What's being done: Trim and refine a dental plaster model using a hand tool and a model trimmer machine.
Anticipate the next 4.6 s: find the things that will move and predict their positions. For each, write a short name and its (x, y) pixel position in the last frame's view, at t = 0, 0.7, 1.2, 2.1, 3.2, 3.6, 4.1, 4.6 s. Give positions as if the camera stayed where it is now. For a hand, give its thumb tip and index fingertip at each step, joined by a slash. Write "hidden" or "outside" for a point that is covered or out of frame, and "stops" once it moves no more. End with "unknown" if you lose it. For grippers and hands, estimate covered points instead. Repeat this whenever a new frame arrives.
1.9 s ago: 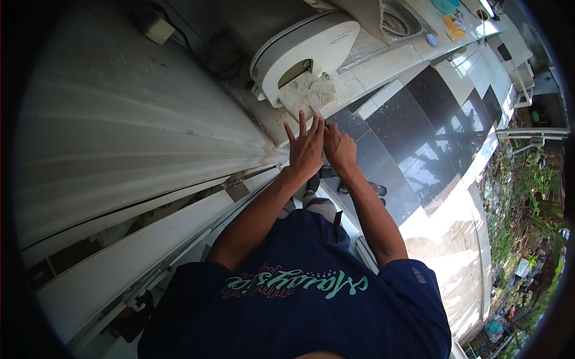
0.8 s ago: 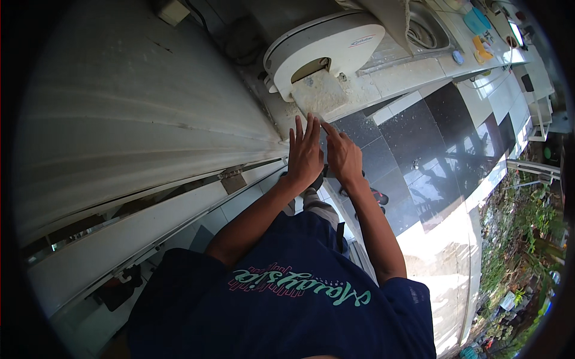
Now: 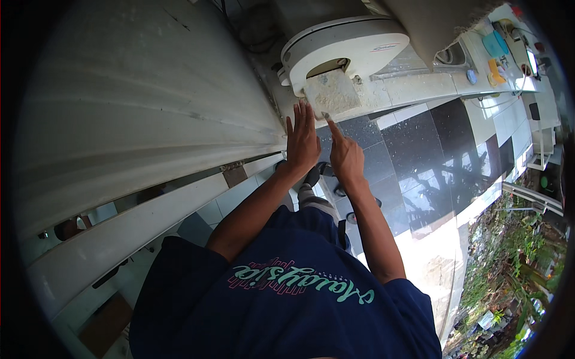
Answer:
metal plaster knife with dark handle: (328, 118) (325, 117) (321, 103) (370, 199) (345, 103) (346, 98) (349, 107) (355, 106)
left hand: (314, 137)/(307, 107) (311, 135)/(310, 106) (312, 133)/(311, 104) (382, 168)/(391, 131) (335, 127)/(342, 103) (335, 122)/(341, 99) (334, 101)/(336, 77) (332, 102)/(336, 79)
right hand: (333, 132)/(330, 116) (332, 134)/(326, 115) (332, 123)/(324, 102) (368, 213)/(371, 199) (343, 127)/(348, 107) (349, 119)/(350, 96) (352, 130)/(350, 108) (359, 128)/(357, 107)

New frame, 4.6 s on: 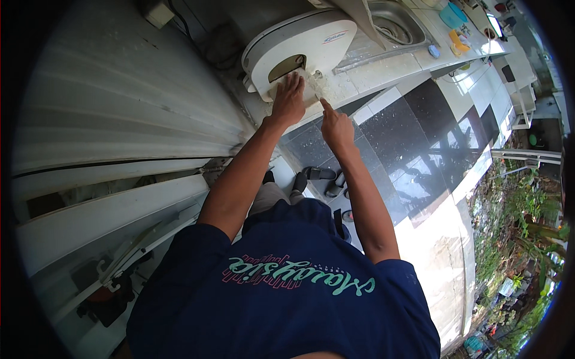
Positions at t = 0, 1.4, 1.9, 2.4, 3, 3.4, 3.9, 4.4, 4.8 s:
metal plaster knife with dark handle: (321, 99) (300, 129) (359, 103) (301, 104) (309, 106) (305, 92) (300, 105) (298, 97) (300, 91)
left hand: (299, 100)/(299, 78) (293, 122)/(299, 134) (351, 111)/(359, 121) (293, 135)/(281, 113) (295, 134)/(282, 106) stops
right hand: (328, 119)/(323, 100) (299, 136)/(305, 131) (357, 108)/(359, 113) (315, 123)/(306, 105) (318, 116)/(308, 99) (320, 109)/(309, 91) (315, 121)/(303, 103) (313, 114)/(301, 97) (315, 108)/(306, 93)

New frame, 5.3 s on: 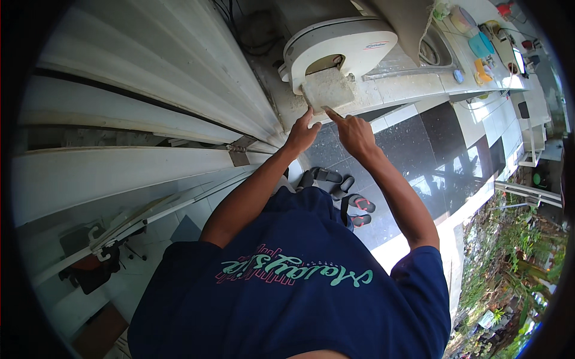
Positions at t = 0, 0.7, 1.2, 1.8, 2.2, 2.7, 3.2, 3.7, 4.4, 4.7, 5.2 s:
metal plaster knife with dark handle: (325, 109) (332, 105) (327, 112) (313, 92) (312, 90) (321, 105) (312, 85) (318, 98) (315, 99) (320, 106) (312, 92)
left hand: (318, 125)/(309, 106) (315, 124)/(309, 108) (314, 123)/(309, 107) (317, 126)/(312, 107) (322, 126)/(312, 107) (321, 127)/(313, 107) (321, 129)/(312, 106) (320, 129)/(311, 105) (317, 139)/(312, 125) (321, 145)/(317, 131) (318, 147)/(313, 133)
right hand: (344, 125)/(328, 108) (342, 109)/(338, 106) (336, 124)/(328, 112) (323, 110)/(316, 93) (324, 113)/(317, 92) (327, 112)/(319, 97) (323, 106)/(315, 89) (326, 113)/(318, 97) (324, 111)/(316, 99) (327, 113)/(319, 101) (324, 105)/(317, 96)

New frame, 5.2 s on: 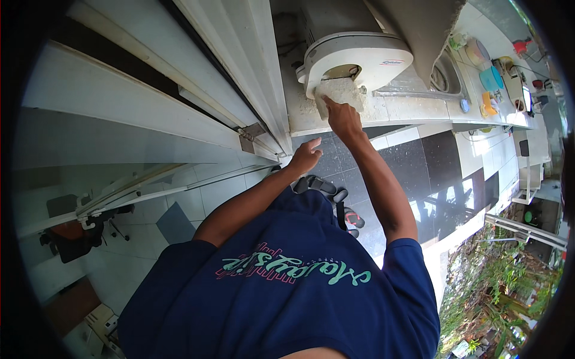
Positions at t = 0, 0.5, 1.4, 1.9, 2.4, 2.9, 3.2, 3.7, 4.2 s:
metal plaster knife with dark handle: (324, 98) (327, 104) (338, 123) (396, 132) (367, 125) (366, 119) (367, 113) (363, 109) (361, 105)
left hand: (321, 151)/(318, 138) (317, 154)/(316, 140) (308, 141)/(310, 134) (308, 150)/(313, 140) (320, 137)/(319, 111) (340, 143)/(348, 112) stops
right hand: (334, 112)/(328, 101) (333, 110)/(326, 100) (341, 126)/(341, 130) (395, 131)/(396, 138) (366, 129)/(367, 130) (372, 130)/(368, 122) (375, 130)/(372, 120) (369, 120)/(365, 110) (367, 113)/(362, 104)

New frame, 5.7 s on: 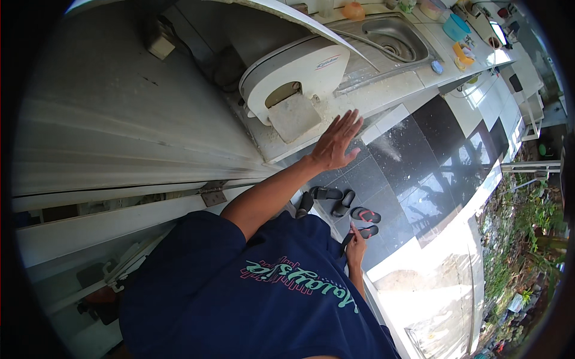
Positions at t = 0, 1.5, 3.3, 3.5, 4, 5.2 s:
metal plaster knife with dark handle: (351, 226) (360, 229) (285, 125) (285, 123) (279, 115) (279, 107)
left hand: (354, 148)/(352, 116) (319, 127)/(313, 114) (286, 132)/(281, 121) (289, 135)/(282, 122) stops
right hand: (354, 231)/(356, 221) (359, 234)/(362, 225) (288, 128)/(281, 118) (289, 128)/(282, 118) (288, 126)/(280, 116) (294, 118)/(285, 111)

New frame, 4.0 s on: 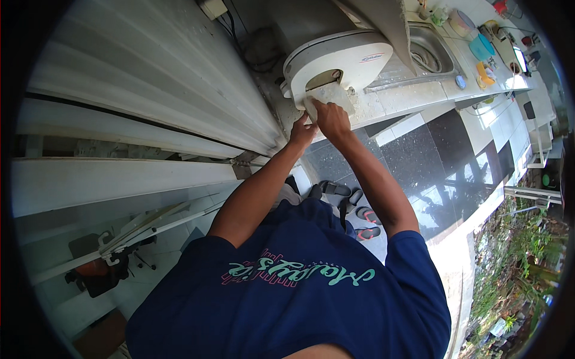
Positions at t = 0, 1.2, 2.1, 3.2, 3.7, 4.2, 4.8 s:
metal plaster knife with dark handle: (314, 101) (315, 92) (320, 112) (327, 124) (325, 92) (338, 90) (336, 88)
left hand: (319, 124)/(311, 111) (319, 122)/(312, 110) (319, 121)/(312, 107) (317, 126)/(309, 113) (321, 132)/(308, 110) (332, 141)/(326, 112) (329, 143)/(327, 112)
right hand: (322, 113)/(315, 101) (329, 106)/(320, 98) (327, 119)/(320, 110) (333, 126)/(326, 118) (333, 100)/(327, 93) (347, 99)/(340, 91) (346, 100)/(341, 92)

